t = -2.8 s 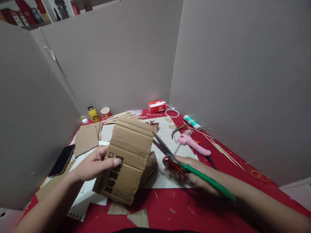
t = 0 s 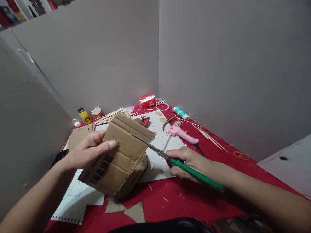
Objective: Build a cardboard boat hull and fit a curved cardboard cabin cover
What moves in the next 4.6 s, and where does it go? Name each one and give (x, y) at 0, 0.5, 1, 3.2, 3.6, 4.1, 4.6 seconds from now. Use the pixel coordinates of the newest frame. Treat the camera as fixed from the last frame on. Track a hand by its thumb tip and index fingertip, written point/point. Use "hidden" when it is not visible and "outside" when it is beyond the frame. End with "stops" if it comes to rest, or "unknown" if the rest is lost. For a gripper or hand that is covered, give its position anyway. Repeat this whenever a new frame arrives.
cardboard sheet with black Chinese print: (117, 157) (122, 163) (129, 167) (109, 152) (106, 154) (104, 158) (109, 162)
large scissors with green and orange handles: (173, 161) (171, 161) (172, 161) (175, 145) stops
narrow cardboard strip: hidden (142, 130) (149, 133) hidden (184, 119) stops
left hand: (117, 143)/(126, 140) (124, 147)/(132, 146) (134, 150)/(141, 153) (95, 147)/(94, 147) (94, 150)/(94, 148) (91, 155)/(79, 138) (99, 165)/(102, 161)
right hand: (167, 173)/(177, 169) (166, 172)/(174, 171) (164, 168)/(169, 171) unknown

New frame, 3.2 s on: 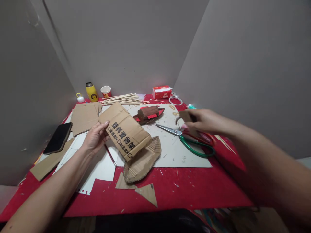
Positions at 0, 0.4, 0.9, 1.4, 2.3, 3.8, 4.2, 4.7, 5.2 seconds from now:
cardboard sheet with black Chinese print: (124, 131) (125, 132) (129, 135) (133, 141) (149, 138) (150, 133) (144, 125) (160, 119) (174, 114)
left hand: (110, 123)/(108, 123) (113, 125)/(111, 124) (109, 130)/(98, 108) (117, 142)/(122, 138) (126, 147)/(140, 117) (125, 141)/(139, 114) (122, 131)/(140, 114) (136, 130)/(159, 110) (154, 125)/(173, 104)

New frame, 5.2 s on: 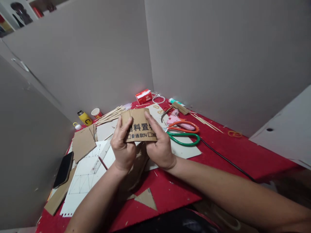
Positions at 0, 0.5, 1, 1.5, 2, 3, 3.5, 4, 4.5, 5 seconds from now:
cardboard sheet with black Chinese print: (138, 125) (128, 130) (133, 129) (119, 133) (126, 163) (135, 157) (138, 160) (142, 162) stops
unpainted cardboard boat hull: (137, 166) (137, 166) (137, 166) (137, 166) (137, 166) (131, 181) (140, 183) (145, 187) stops
left hand: (128, 137)/(132, 119) (117, 141)/(115, 119) (123, 139)/(123, 122) (114, 139)/(110, 123) (116, 160)/(117, 144) (130, 162)/(134, 154) (131, 165)/(134, 152) (140, 174)/(134, 147) (140, 176)/(134, 150) (139, 176)/(134, 150)
right hand: (149, 136)/(144, 111) (137, 144)/(139, 115) (140, 141)/(143, 115) (126, 154)/(132, 124) (137, 157)/(131, 150) (141, 153)/(147, 152) (144, 154)/(148, 152) (141, 151)/(148, 151) (140, 148)/(147, 150) (142, 149)/(145, 152)

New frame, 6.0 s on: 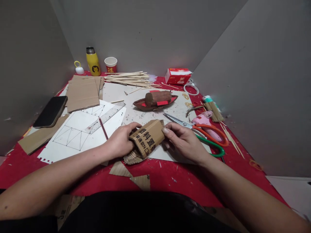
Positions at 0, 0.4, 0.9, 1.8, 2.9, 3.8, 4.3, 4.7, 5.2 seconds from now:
cardboard sheet with black Chinese print: (148, 137) (147, 137) (143, 134) (144, 132) (145, 132) (147, 131) (153, 150) (158, 159) (136, 137)
unpainted cardboard boat hull: (138, 153) (138, 152) (138, 147) (144, 146) (141, 147) (177, 128) stops
left hand: (135, 143)/(146, 132) (135, 141)/(146, 133) (136, 138)/(143, 133) (139, 136)/(144, 134) (138, 139)/(145, 130) (143, 123)/(148, 115) (153, 139)/(155, 127) (157, 142)/(159, 128) (136, 120)/(131, 105)
right hand: (162, 129)/(165, 137) (161, 130)/(162, 135) (160, 138)/(161, 141) (163, 136)/(165, 139) (162, 138)/(160, 139) (171, 144)/(165, 143) (185, 137)/(173, 144) (195, 136)/(190, 152) (208, 138)/(202, 134)

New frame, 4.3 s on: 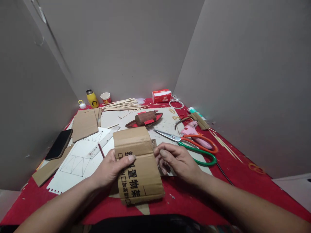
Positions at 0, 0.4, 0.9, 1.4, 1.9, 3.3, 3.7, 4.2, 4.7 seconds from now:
cardboard sheet with black Chinese print: (138, 166) (141, 173) (126, 156) (124, 152) (121, 153) (123, 153) (125, 162) (126, 163) (131, 170)
large scissors with green and orange handles: (187, 142) (187, 142) (186, 141) (206, 140) (163, 166) (162, 167) (161, 168) (164, 171) (163, 171)
left hand: (135, 156)/(140, 146) (136, 158)/(142, 147) (122, 143)/(121, 131) (120, 144)/(121, 130) (113, 142)/(114, 128) (118, 145)/(120, 131) (118, 146)/(123, 135) (122, 147)/(128, 140) (126, 152)/(133, 143)
right hand: (158, 152)/(156, 159) (164, 150)/(168, 164) (198, 150)/(193, 146) (205, 148)/(205, 146) (161, 182)/(153, 171) (155, 174)/(157, 179) (153, 177)/(151, 175) (157, 179)/(156, 180) (158, 180)/(144, 167)

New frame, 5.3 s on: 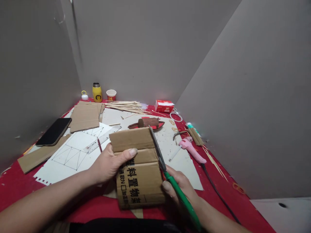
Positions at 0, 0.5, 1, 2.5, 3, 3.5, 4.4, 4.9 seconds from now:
cardboard sheet with black Chinese print: (138, 168) (118, 153) (115, 147) (154, 116) (221, 96) (205, 100) (150, 119) (125, 129)
large scissors with green and orange handles: (167, 175) (153, 154) (144, 144) (199, 139) (277, 156) (253, 151) (167, 157) (134, 160)
left hand: (136, 150)/(140, 143) (122, 135)/(125, 131) (116, 132)/(118, 131) (108, 120)/(114, 125) (107, 126)/(116, 125) (108, 126)/(116, 123) (129, 136)/(131, 131) (136, 155)/(134, 150)
right hand: (161, 182)/(152, 179) (147, 157)/(156, 167) (136, 144)/(146, 160) (166, 141)/(163, 144) (206, 135)/(205, 139) (196, 135)/(199, 138) unknown

